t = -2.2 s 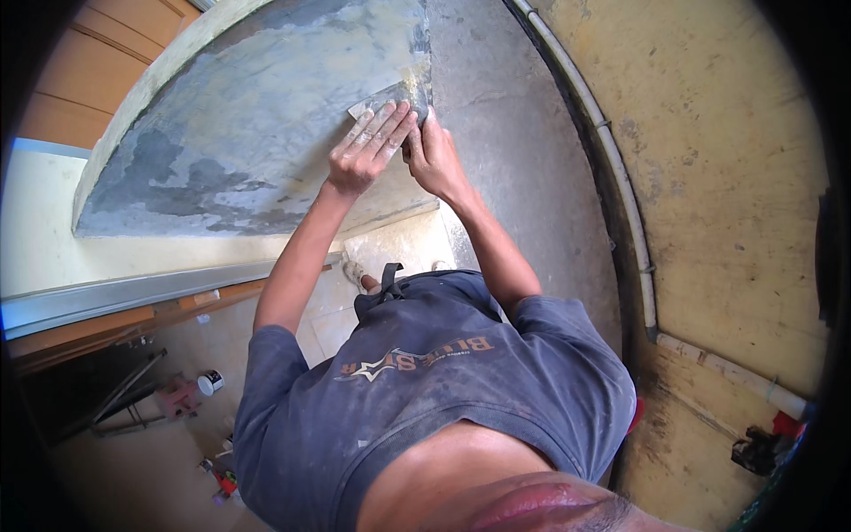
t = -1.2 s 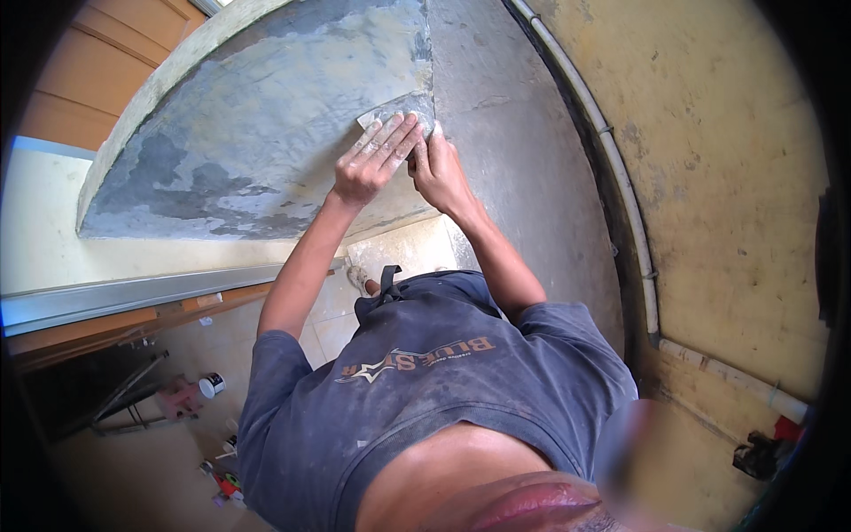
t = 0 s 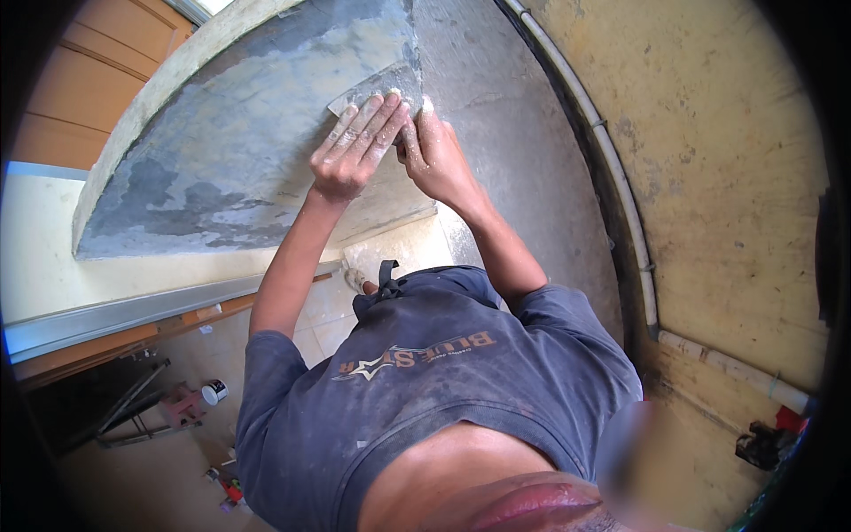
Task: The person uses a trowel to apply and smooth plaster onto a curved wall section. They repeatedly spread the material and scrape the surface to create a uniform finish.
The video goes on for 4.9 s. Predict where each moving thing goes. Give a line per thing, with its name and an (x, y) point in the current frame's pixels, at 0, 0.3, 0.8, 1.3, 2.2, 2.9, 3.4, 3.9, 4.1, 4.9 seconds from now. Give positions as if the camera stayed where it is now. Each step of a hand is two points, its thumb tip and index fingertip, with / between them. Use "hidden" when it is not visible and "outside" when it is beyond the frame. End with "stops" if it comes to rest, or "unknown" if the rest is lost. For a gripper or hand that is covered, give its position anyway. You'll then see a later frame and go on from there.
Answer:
putty knife with black and red handle: (400, 104) (403, 128) (403, 120) (390, 96) (391, 99) (369, 89) (377, 217) (387, 179) (390, 159) (380, 201)
left hand: (385, 132)/(404, 110) (391, 150)/(411, 129) (388, 143)/(409, 120) (379, 120)/(400, 96) (370, 113)/(403, 91) (355, 108)/(380, 83) (358, 253)/(353, 231) (378, 195)/(401, 170) (387, 171)/(411, 145) (372, 207)/(387, 187)
right hand: (401, 122)/(406, 123) (402, 140)/(406, 147) (403, 132)/(407, 143) (399, 113)/(407, 132) (395, 109)/(401, 116) (373, 101)/(391, 104) (388, 229)/(386, 209) (387, 187)/(387, 191) (395, 165)/(395, 160) (385, 188)/(374, 189)

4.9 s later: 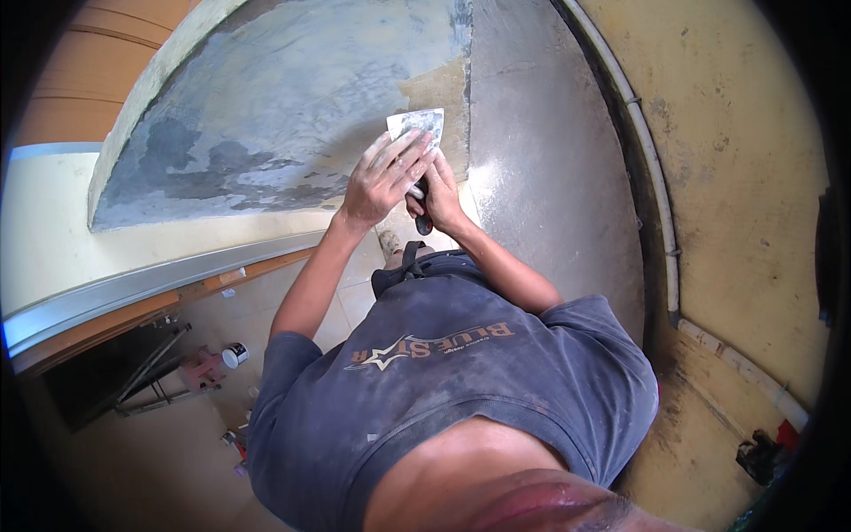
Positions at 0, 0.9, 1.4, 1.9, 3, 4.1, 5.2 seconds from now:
putty knife with black and red handle: (419, 162) (350, 141) (378, 131) (373, 136) (381, 134) (396, 124) (401, 116)
left hand: (411, 169)/(428, 148) (338, 184)/(330, 167) (359, 183)/(351, 164) (367, 193)/(357, 173) (368, 191)/(362, 171) (378, 184)/(372, 170) (392, 172)/(384, 157)
right hand: (424, 149)/(411, 150) (338, 129)/(380, 98) (373, 120)/(402, 92) (378, 125)/(397, 99) (386, 117)/(400, 89) (403, 108)/(412, 91) (407, 102)/(421, 76)

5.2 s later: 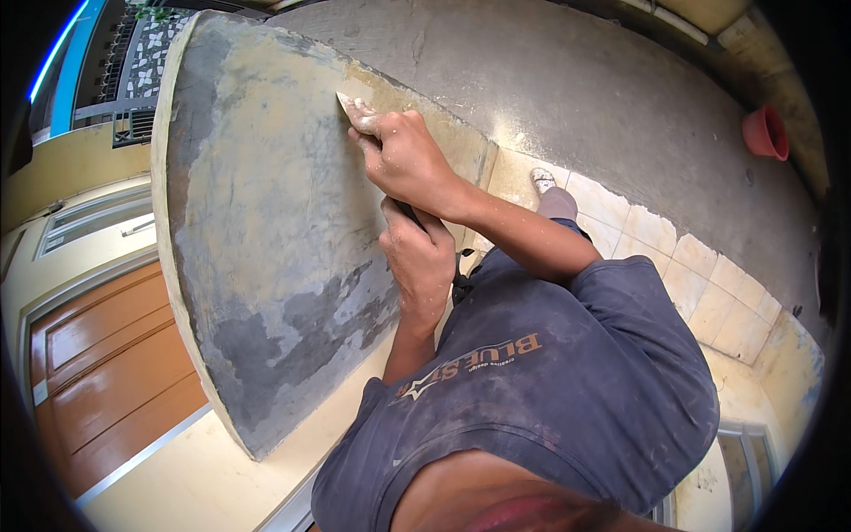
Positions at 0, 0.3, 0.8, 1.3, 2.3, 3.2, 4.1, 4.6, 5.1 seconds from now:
putty knife with black and red handle: (376, 149) (375, 145) (378, 129) (369, 125) (384, 147) (373, 140) (389, 79) (342, 55) (367, 47)
left hand: (422, 188)/(406, 187) (424, 183)/(405, 180) (424, 180)/(405, 176) (415, 176)/(401, 177) (408, 182)/(402, 187) (390, 182)/(379, 199) (414, 165)/(398, 180) (360, 99)/(370, 54) (398, 87)/(368, 44)
right hand: (366, 136)/(352, 113) (363, 127)/(348, 106) (362, 111)/(351, 103) (357, 108)/(351, 103) (370, 125)/(371, 98) (356, 126)/(361, 110) (373, 76)/(352, 22) outside/(365, 42) outside/(394, 36)

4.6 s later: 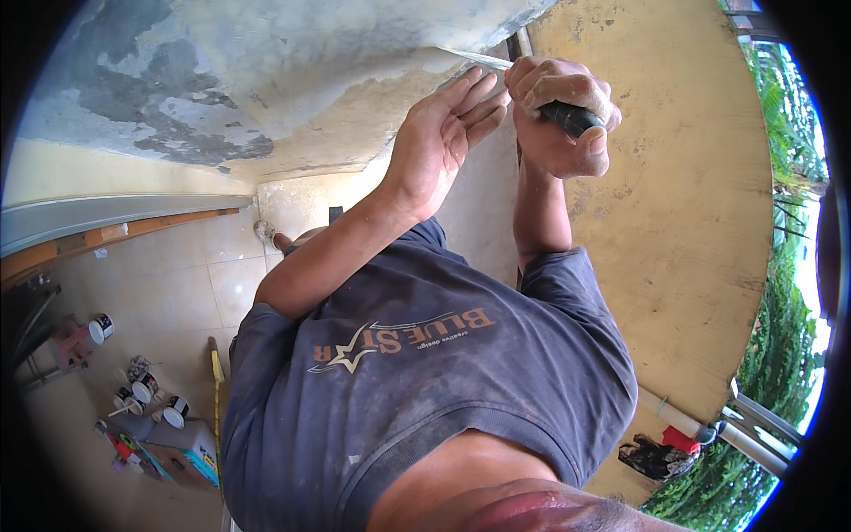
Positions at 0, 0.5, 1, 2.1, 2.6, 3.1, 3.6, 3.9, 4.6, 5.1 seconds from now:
putty knife with black and red handle: (521, 80) (512, 88) (478, 86) (443, 84) (436, 102) (448, 101) (430, 117) (368, 145) (270, 129) (303, 103)
left hand: (451, 75)/(489, 76) (468, 113)/(505, 79) (461, 107)/(485, 85) (426, 78)/(440, 87) (412, 83)/(416, 96) (417, 82)/(420, 94) (399, 98)/(400, 108) (356, 133)/(353, 136) (255, 156)/(268, 131) (278, 127)/(282, 118)
right hand: (596, 137)/(527, 96) (577, 159)/(526, 116) (548, 128)/(497, 93) (488, 137)/(474, 132) (458, 177)/(445, 170) (480, 179)/(460, 162) (450, 191)/(437, 172) (343, 188)/(389, 128) (262, 127)/(314, 108) (311, 92)/(341, 80)

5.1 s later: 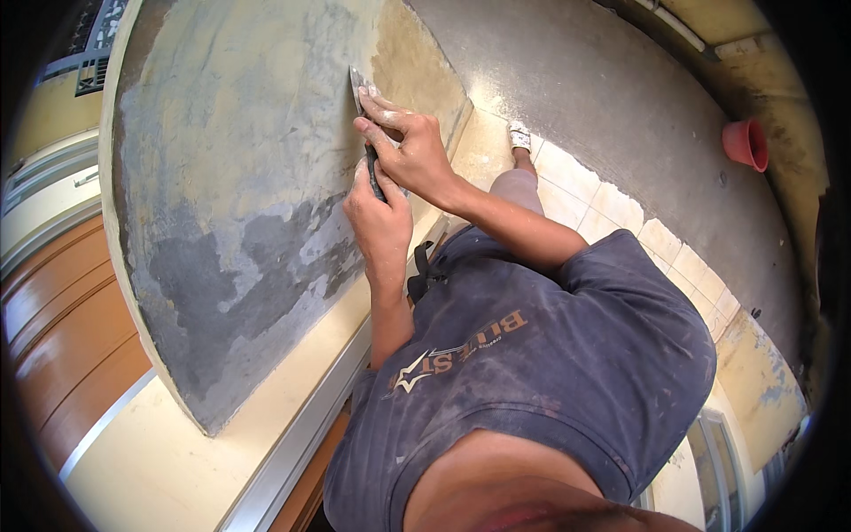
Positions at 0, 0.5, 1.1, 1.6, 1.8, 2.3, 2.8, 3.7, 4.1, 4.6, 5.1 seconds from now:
putty knife with black and red handle: (367, 133) (376, 118) (374, 113) (361, 110) (366, 98) (364, 71) (463, 19) (452, 2) outside outside outside
left hand: (380, 164)/(374, 157) (392, 161)/(382, 147) (389, 146)/(378, 144) (372, 133)/(348, 117) (391, 118)/(359, 95) (392, 70)/(364, 56) (142, 317)/(110, 300) (206, 380)/(167, 356) (209, 366)/(164, 355) (206, 356)/(167, 356) (204, 353)/(170, 349)
right hand: (359, 122)/(360, 91) (373, 99)/(372, 85) (372, 95)/(372, 105) (368, 121)/(372, 61) (363, 115)/(350, 75) (323, 85)/(348, 69) outside/(447, 17) outside/(442, 2) outside outside outside

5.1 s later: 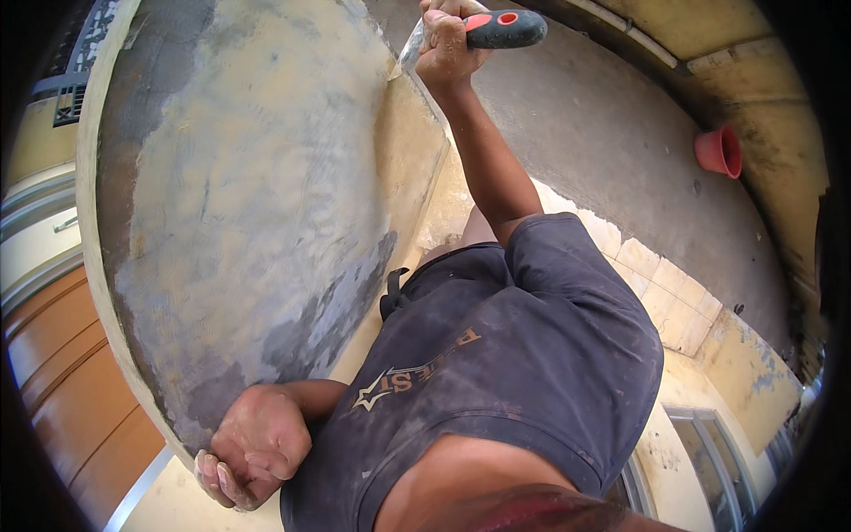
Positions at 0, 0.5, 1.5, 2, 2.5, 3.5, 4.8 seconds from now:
putty knife with black and red handle: (460, 35) (466, 19) (461, 29) (462, 69) (508, 206) (395, 184) (414, 146)
left hand: (251, 468)/(216, 468) (253, 461)/(222, 461) (250, 456)/(221, 457) (242, 445)/(209, 437) (495, 240)/(490, 218) (264, 424)/(255, 430) (399, 280)/(388, 260)
right hand: (430, 6)/(447, 32) (433, 3)/(448, 29) (425, 2)/(443, 30) (435, 45)/(457, 76) (492, 189)/(501, 194) (386, 178)/(381, 149) (393, 126)/(397, 166)

